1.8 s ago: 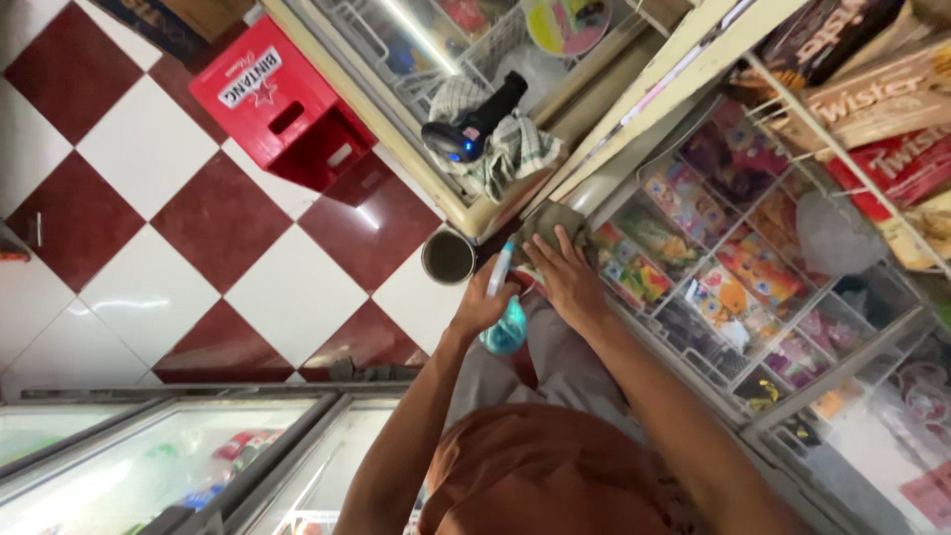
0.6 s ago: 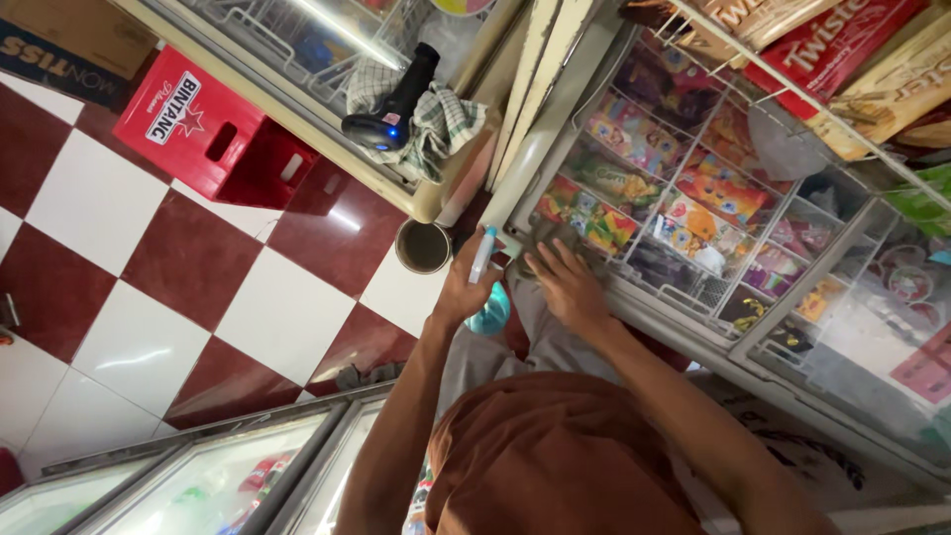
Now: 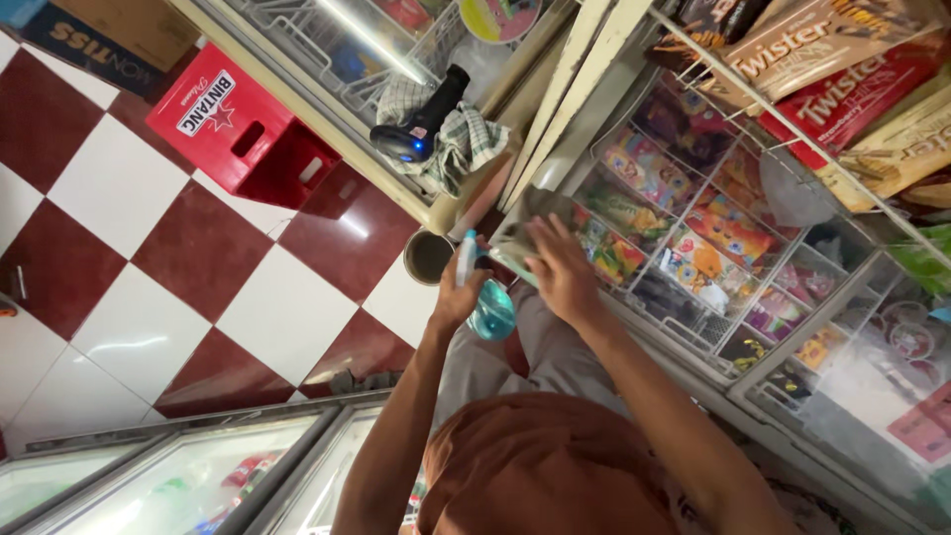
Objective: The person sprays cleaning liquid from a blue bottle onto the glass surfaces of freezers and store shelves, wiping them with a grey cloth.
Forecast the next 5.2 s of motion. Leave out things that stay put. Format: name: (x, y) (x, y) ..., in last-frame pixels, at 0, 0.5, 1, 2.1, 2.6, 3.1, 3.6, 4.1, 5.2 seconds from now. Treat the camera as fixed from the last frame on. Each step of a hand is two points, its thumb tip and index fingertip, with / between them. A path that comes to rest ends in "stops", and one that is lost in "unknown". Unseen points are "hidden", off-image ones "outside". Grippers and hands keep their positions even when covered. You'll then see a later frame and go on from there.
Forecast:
blue spray bottle: (487, 300) (496, 286) (506, 274) (504, 281) (489, 292) (482, 299) (484, 319) (523, 314) (634, 378)
grey cloth: (538, 220) (541, 185) (574, 147) (580, 156) (539, 212) (539, 180) (553, 278) (571, 275) (731, 379)
left hand: (487, 273)/(483, 243) (501, 262)/(494, 231) (524, 243)/(527, 211) (517, 254)/(519, 222) (493, 263)/(485, 233) (484, 271)/(473, 242) (495, 293)/(490, 251) (535, 290)/(545, 260) (675, 358)/(676, 342)
right hand: (531, 260)/(535, 229) (548, 217)/(537, 193) (598, 159)/(584, 140) (556, 194)/(569, 175) (509, 237)/(508, 216) (539, 206)/(536, 186) (555, 309)/(544, 294) (548, 299)/(544, 264) (700, 386)/(707, 361)

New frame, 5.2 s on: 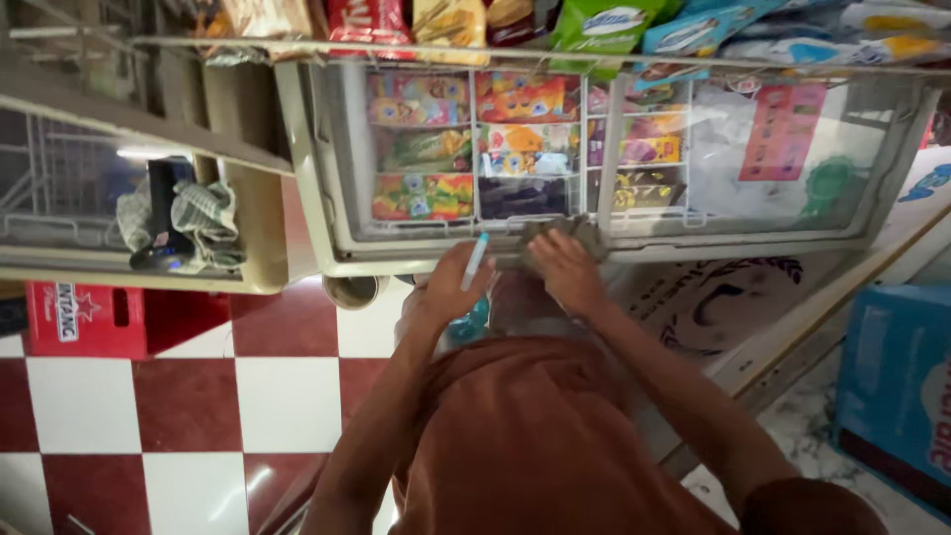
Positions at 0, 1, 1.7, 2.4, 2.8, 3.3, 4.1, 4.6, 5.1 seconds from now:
blue spray bottle: (470, 306) (414, 306) (407, 309) (403, 299) (376, 303) (391, 280) (405, 279) (379, 276) (394, 284)
grey cloth: (562, 242) (446, 239) (462, 243) (514, 218) (386, 201) (485, 206) (506, 209) (402, 113) (455, 106)
left hand: (490, 266)/(488, 251) (421, 261)/(419, 251) (410, 257)/(407, 259) (395, 238)/(396, 241) (355, 248)/(354, 245) (381, 216)/(385, 220) (406, 211)/(391, 190) (372, 213)/(354, 184) (403, 214)/(370, 183)
right hand: (544, 265)/(532, 243) (435, 283)/(423, 257) (459, 273)/(439, 250) (491, 244)/(488, 210) (364, 243)/(355, 200) (471, 234)/(464, 204) (492, 239)/(485, 214) (385, 167)/(371, 117) (414, 161)/(432, 112)

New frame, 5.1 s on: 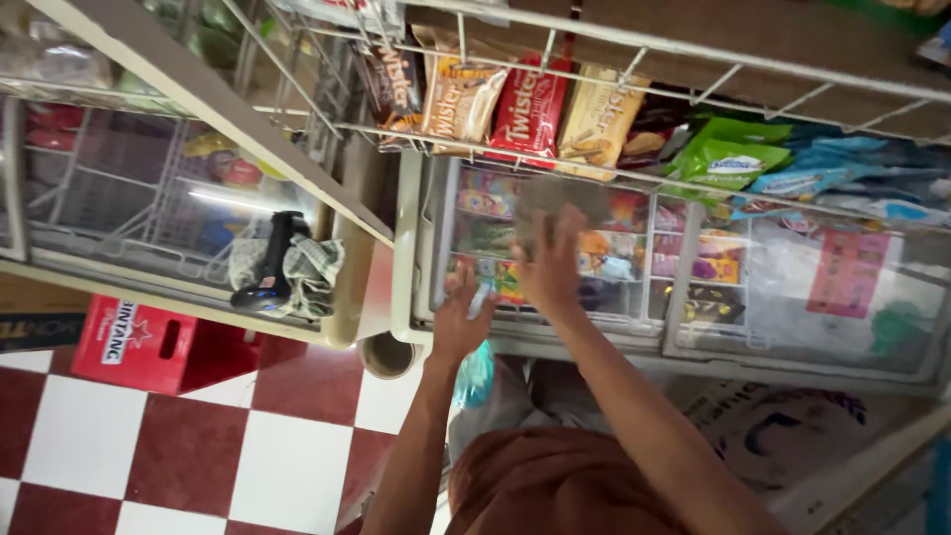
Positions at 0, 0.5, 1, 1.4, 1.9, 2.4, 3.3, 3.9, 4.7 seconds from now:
blue spray bottle: (474, 360) (503, 359) (527, 362) (519, 361) (532, 365) (532, 367) (451, 367) (435, 375) (446, 367)
grey cloth: (560, 210) (608, 216) (618, 258) (600, 218) (673, 219) (642, 257) (487, 219) (457, 227) (482, 273)
left hand: (495, 295)/(470, 263) (529, 298)/(512, 265) (562, 303)/(549, 273) (550, 303)/(536, 276) (569, 308)/(556, 276) (564, 309)/(550, 279) (445, 310)/(426, 288) (425, 320)/(409, 301) (439, 311)/(428, 288)
right hand: (512, 249)/(540, 212) (598, 254)/(600, 219) (622, 302)/(620, 272) (591, 257)/(599, 227) (638, 236)/(649, 207) (627, 293)/(637, 262) (485, 265)/(476, 239) (458, 273)/(451, 248) (503, 317)/(486, 295)

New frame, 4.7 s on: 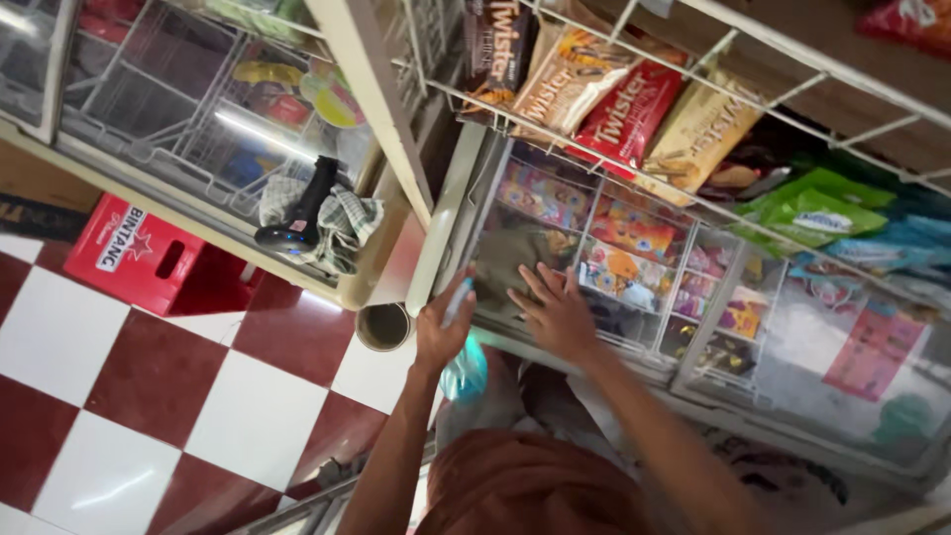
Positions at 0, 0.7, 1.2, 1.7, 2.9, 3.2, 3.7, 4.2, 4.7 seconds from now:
blue spray bottle: (464, 354) (501, 347) (523, 347) (570, 359) (566, 367) (575, 380) (578, 386) (576, 381) (552, 371)
grey cloth: (516, 267) (575, 286) (554, 288) (691, 298) (694, 283) (664, 319) (688, 305) (721, 256) (692, 271)
left hand: (470, 296)/(463, 270) (510, 285)/(499, 269) (534, 285)/(532, 285) (619, 302)/(598, 314) (600, 314)/(593, 292) (621, 330)/(613, 302) (627, 337)/(622, 310) (627, 331)/(618, 303) (597, 317)/(589, 288)
right hand: (526, 316)/(515, 290) (591, 325)/(582, 300) (557, 328)/(549, 305) (685, 333)/(688, 316) (667, 316)/(686, 295) (651, 359)/(657, 335) (668, 347)/(677, 324) (687, 261)/(699, 241) (671, 297)/(684, 279)

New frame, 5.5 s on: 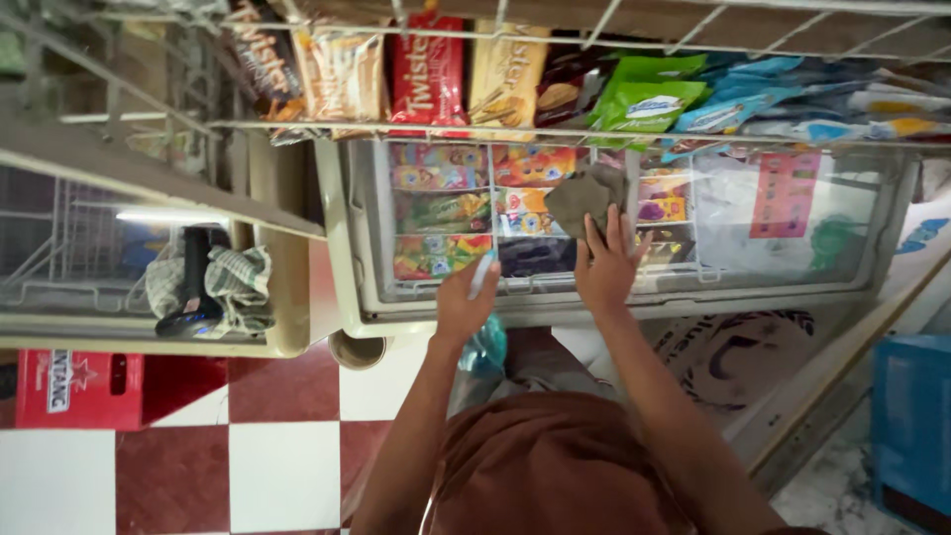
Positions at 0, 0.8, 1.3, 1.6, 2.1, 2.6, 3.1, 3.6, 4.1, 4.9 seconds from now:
blue spray bottle: (481, 331) (449, 343) (473, 345) (430, 358) (501, 352) (525, 361) (486, 362) (472, 375) (394, 393) (385, 403)
grey cloth: (587, 199) (500, 211) (528, 204) (399, 224) (580, 232) (633, 211) (511, 257) (557, 268) (389, 264) (381, 295)
left hand: (495, 266)/(492, 255) (443, 278)/(439, 274) (471, 278)/(466, 276) (409, 297)/(413, 298) (515, 285)/(510, 283) (566, 297)/(555, 298) (501, 294)/(494, 289) (483, 305)/(475, 296) (371, 337)/(348, 323) (363, 339)/(341, 323)
right hand: (581, 243)/(586, 218) (521, 253)/(506, 233) (520, 254)/(523, 226) (411, 273)/(398, 245) (591, 270)/(581, 248) (643, 256)/(642, 241) (522, 302)/(518, 280) (561, 312)/(559, 286) (407, 310)/(390, 279) (425, 315)/(395, 306)

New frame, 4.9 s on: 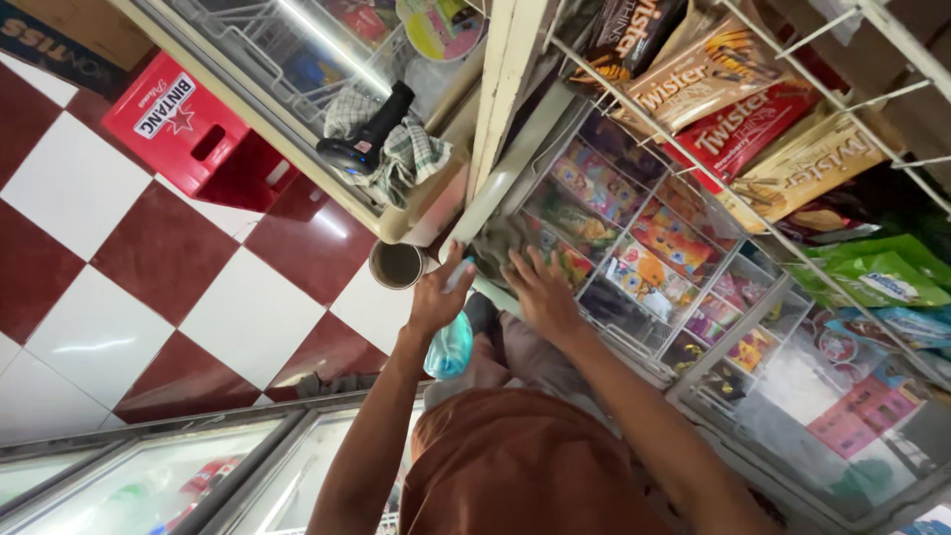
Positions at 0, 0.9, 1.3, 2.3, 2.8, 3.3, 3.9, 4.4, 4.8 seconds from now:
blue spray bottle: (449, 331) (442, 329) (448, 330) (535, 344) (586, 378) (603, 374) (584, 380) (497, 366) (484, 363)
grey cloth: (505, 247) (495, 237) (560, 203) (602, 305) (684, 308) (675, 351) (668, 346) (553, 280) (538, 288)
left hand: (472, 270)/(459, 244) (458, 269)/(457, 264) (471, 272)/(462, 246) (571, 299)/(567, 290) (629, 334)/(616, 327) (650, 329)/(634, 322) (629, 336)/(616, 331) (508, 310)/(499, 305) (488, 301)/(473, 277)
right hand: (525, 289)/(510, 264) (509, 280)/(490, 253) (534, 241)/(538, 204) (603, 350)/(599, 325) (664, 342)/(675, 315) (668, 393)/(674, 372) (660, 389)/(663, 362) (554, 331)/(545, 307) (540, 325)/(537, 308)

